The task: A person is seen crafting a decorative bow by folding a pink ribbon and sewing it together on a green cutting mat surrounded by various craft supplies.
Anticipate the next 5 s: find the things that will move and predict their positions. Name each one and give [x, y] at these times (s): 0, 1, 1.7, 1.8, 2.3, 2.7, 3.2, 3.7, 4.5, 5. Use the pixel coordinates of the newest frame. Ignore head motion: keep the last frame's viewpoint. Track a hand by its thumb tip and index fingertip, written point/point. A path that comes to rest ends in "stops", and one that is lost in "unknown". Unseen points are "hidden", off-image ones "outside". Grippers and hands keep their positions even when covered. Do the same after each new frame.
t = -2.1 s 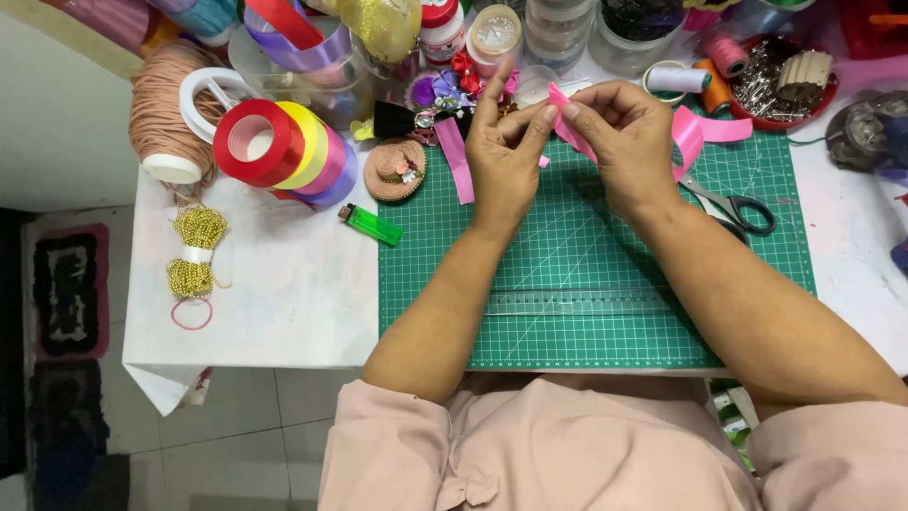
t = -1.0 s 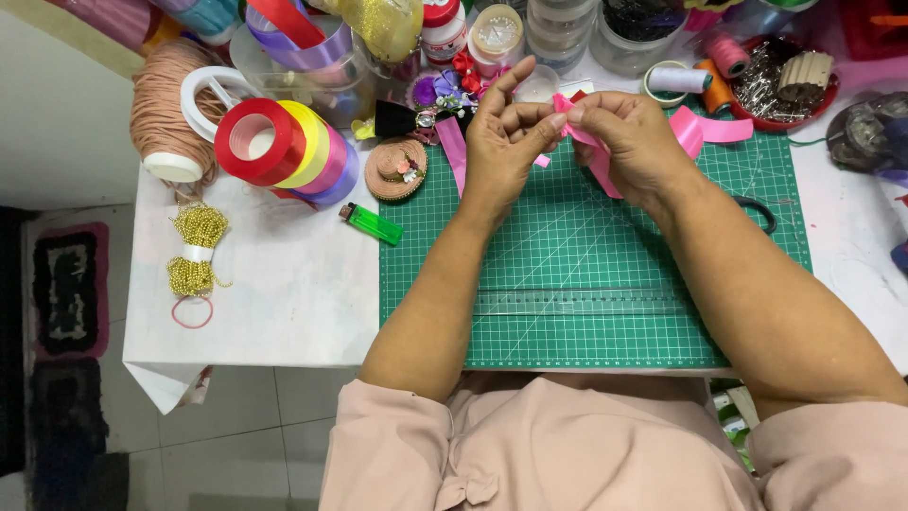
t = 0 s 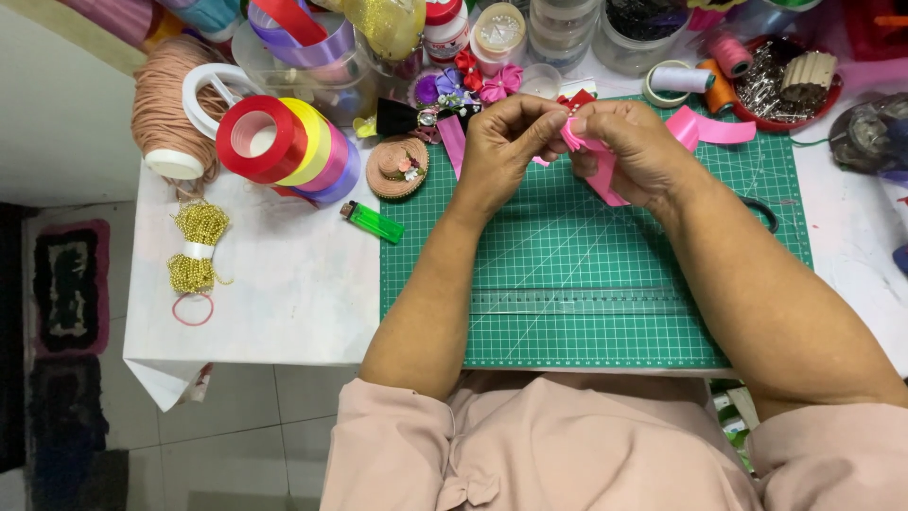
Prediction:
long pink satin ribbon: [602, 168] [598, 166] [578, 121] [578, 119] [601, 180] [576, 123] [552, 115] [550, 117] [605, 116] [607, 116]
left hand: [561, 118]/[568, 117] [556, 119]/[531, 75] [553, 114]/[534, 76] [554, 117]/[545, 83] [563, 122]/[566, 105] [559, 118]/[553, 99] [535, 114]/[535, 100] [543, 122]/[542, 97] [561, 136]/[561, 109] [556, 143]/[567, 116]
right hand: [571, 129]/[579, 142] [553, 117]/[565, 130] [554, 125]/[560, 138] [556, 125]/[566, 143] [563, 137]/[578, 154] [554, 129]/[570, 146] [563, 119]/[550, 119] [557, 121]/[555, 120] [567, 121]/[571, 113] [564, 125]/[576, 116]

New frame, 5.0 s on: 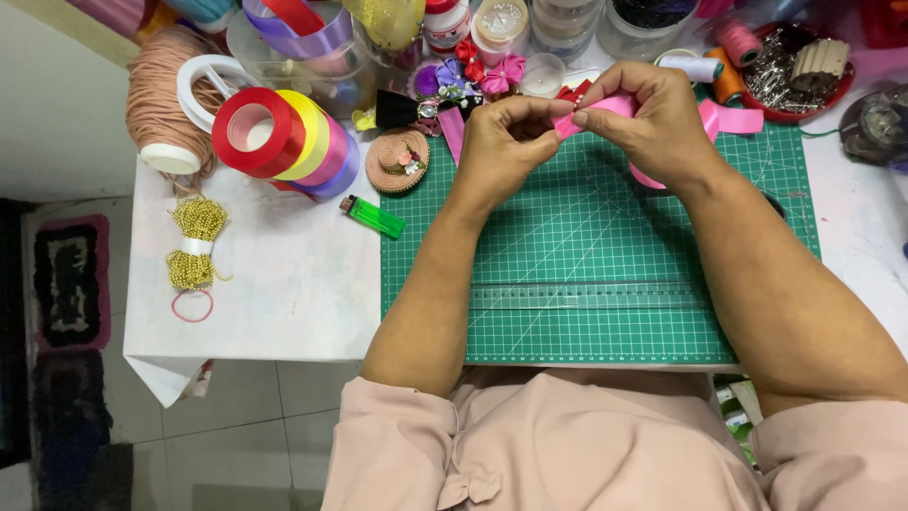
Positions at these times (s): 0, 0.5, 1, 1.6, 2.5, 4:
long pink satin ribbon: [613, 106] [613, 106] [614, 106] [597, 111] [574, 90] [587, 159]
left hand: [560, 135]/[572, 107] [568, 130]/[573, 106] [573, 136]/[572, 110] [544, 126]/[543, 100] [563, 117]/[552, 86] [555, 135]/[558, 111]
right hand: [568, 117]/[581, 107] [569, 118]/[582, 107] [570, 121]/[581, 110] [608, 74]/[615, 60] [559, 110]/[565, 117] [566, 115]/[568, 122]

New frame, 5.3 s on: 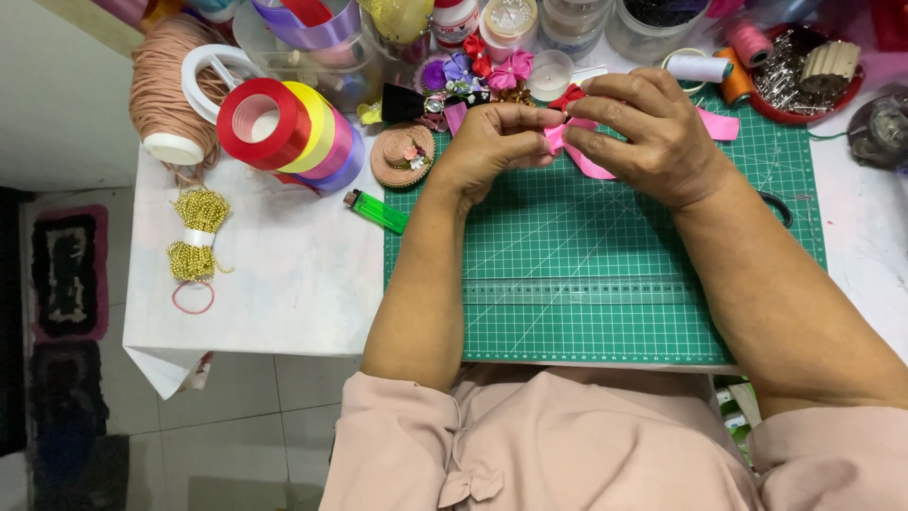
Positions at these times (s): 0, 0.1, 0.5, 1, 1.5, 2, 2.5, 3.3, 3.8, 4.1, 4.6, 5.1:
long pink satin ribbon: [585, 160] [585, 160] [558, 137] [557, 136] [558, 137] [562, 125] [563, 124] [563, 123] [563, 129] [559, 137] [574, 158] [594, 163]
left hand: [553, 143]/[564, 119] [554, 142]/[563, 119] [558, 138]/[563, 119] [554, 144]/[564, 119] [554, 146]/[565, 122] [552, 146]/[564, 120] [551, 146]/[562, 118] [548, 147]/[563, 121] [551, 152]/[566, 125] [550, 153]/[565, 128] [554, 156]/[565, 129] [564, 163]/[577, 132]
right hand: [563, 122]/[567, 132] [565, 120]/[569, 133] [556, 133]/[562, 134] [560, 133]/[563, 137] [559, 137]/[563, 140] [562, 142]/[558, 140] [560, 140]/[559, 144] [559, 139]/[560, 146] [560, 148]/[563, 145] [563, 140]/[566, 144] stops

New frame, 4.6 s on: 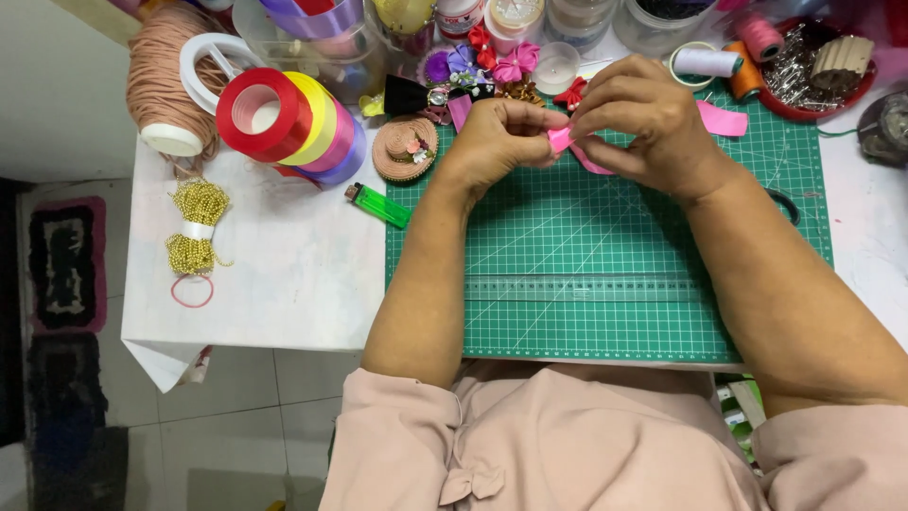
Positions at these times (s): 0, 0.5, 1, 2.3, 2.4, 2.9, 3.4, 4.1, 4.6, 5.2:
long pink satin ribbon: [579, 153] [599, 159] [598, 158] [607, 161] [613, 163] [619, 156] [623, 154] [627, 150] [621, 99] [610, 89]
left hand: [559, 151]/[571, 124] [569, 158]/[582, 127] [577, 162]/[582, 99] [569, 168]/[570, 87] [566, 166]/[569, 86] [596, 144]/[578, 79] [594, 121]/[590, 107] [595, 110]/[590, 96] [589, 105]/[587, 82] [572, 98]/[573, 78]
right hand: [569, 134]/[570, 133] [571, 136]/[574, 128] [568, 135]/[572, 129] [571, 140]/[582, 134] [572, 135]/[585, 133] [577, 115]/[591, 110] [584, 104]/[598, 101] [591, 99]/[608, 71] [591, 91]/[602, 62] [584, 90]/[587, 62]

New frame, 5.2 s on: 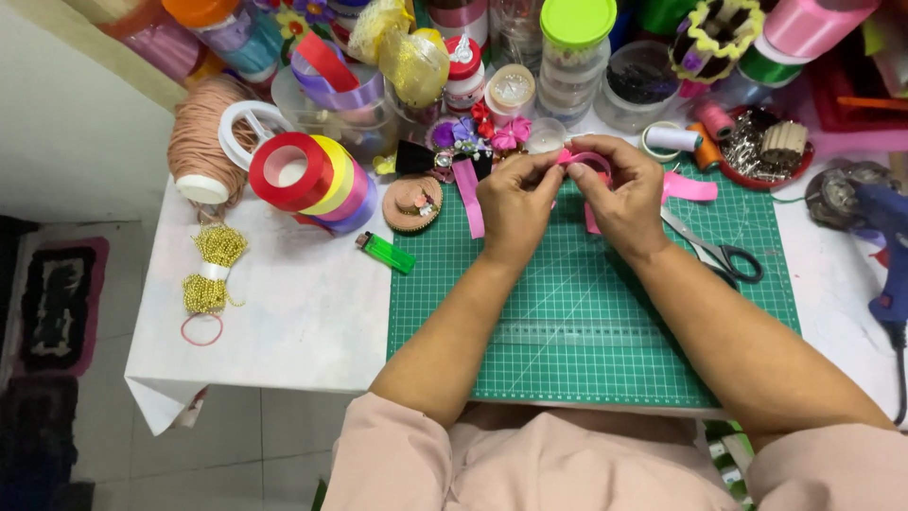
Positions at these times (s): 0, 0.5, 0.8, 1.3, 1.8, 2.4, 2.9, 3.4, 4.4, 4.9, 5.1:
long pink satin ribbon: [593, 162] [588, 216] [587, 216] [584, 216] [591, 213] stops
left hand: [561, 168]/[561, 152] [564, 171]/[570, 159] [564, 170]/[571, 161] [565, 170]/[566, 162] [561, 170]/[564, 160] [565, 175]/[568, 165] [562, 181]/[568, 175] [562, 180]/[566, 152] [547, 160]/[530, 120] [539, 159]/[528, 126] [580, 179]/[561, 142]
right hand: [570, 162]/[573, 140] [568, 159]/[571, 155] [569, 159]/[570, 155] [564, 164]/[569, 155] [569, 164]/[565, 156] [575, 161]/[572, 159] [574, 169]/[571, 166] [576, 168]/[574, 168] [585, 153]/[587, 160] [581, 159]/[581, 164] [579, 160]/[579, 164]

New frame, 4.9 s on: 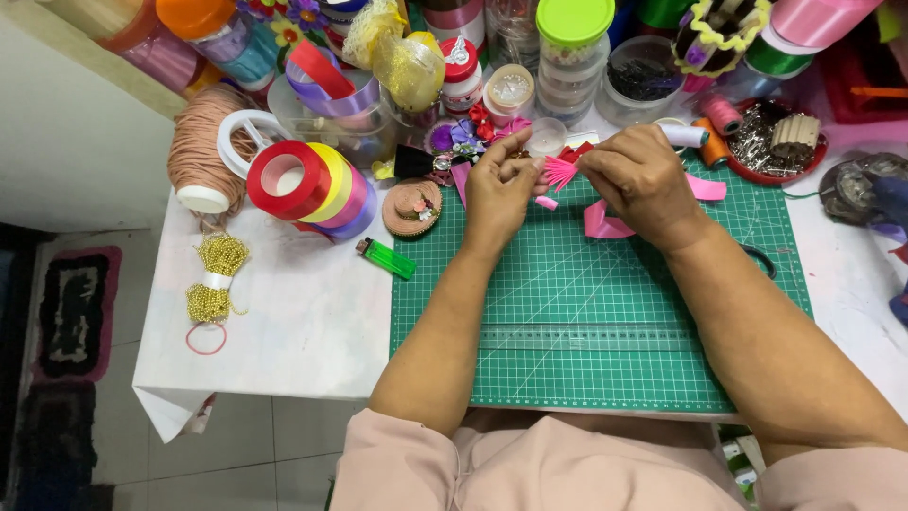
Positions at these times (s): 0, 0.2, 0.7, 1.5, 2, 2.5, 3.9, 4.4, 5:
long pink satin ribbon: [599, 219] [597, 220] [596, 220] [594, 222] [592, 228] [582, 137] [475, 200] [495, 203] [520, 212]
small red bow with pearls: [575, 152] [575, 152] [575, 152] [575, 152] [575, 152] [575, 152] [572, 162] [567, 156] outside
left hand: [540, 161]/[527, 128] [581, 181]/[560, 144] [570, 176]/[569, 163] [565, 174]/[563, 172] [569, 181]/[563, 181] [497, 143]/[498, 143] [503, 175]/[504, 175] [501, 169]/[516, 174] [520, 177]/[535, 177]
right hand: [582, 160]/[582, 166] [580, 161]/[580, 166] [579, 164]/[577, 167] [574, 167]/[572, 167] [574, 176]/[576, 176] [620, 153]/[610, 143] [572, 164]/[572, 141] [573, 159]/[568, 142] outside

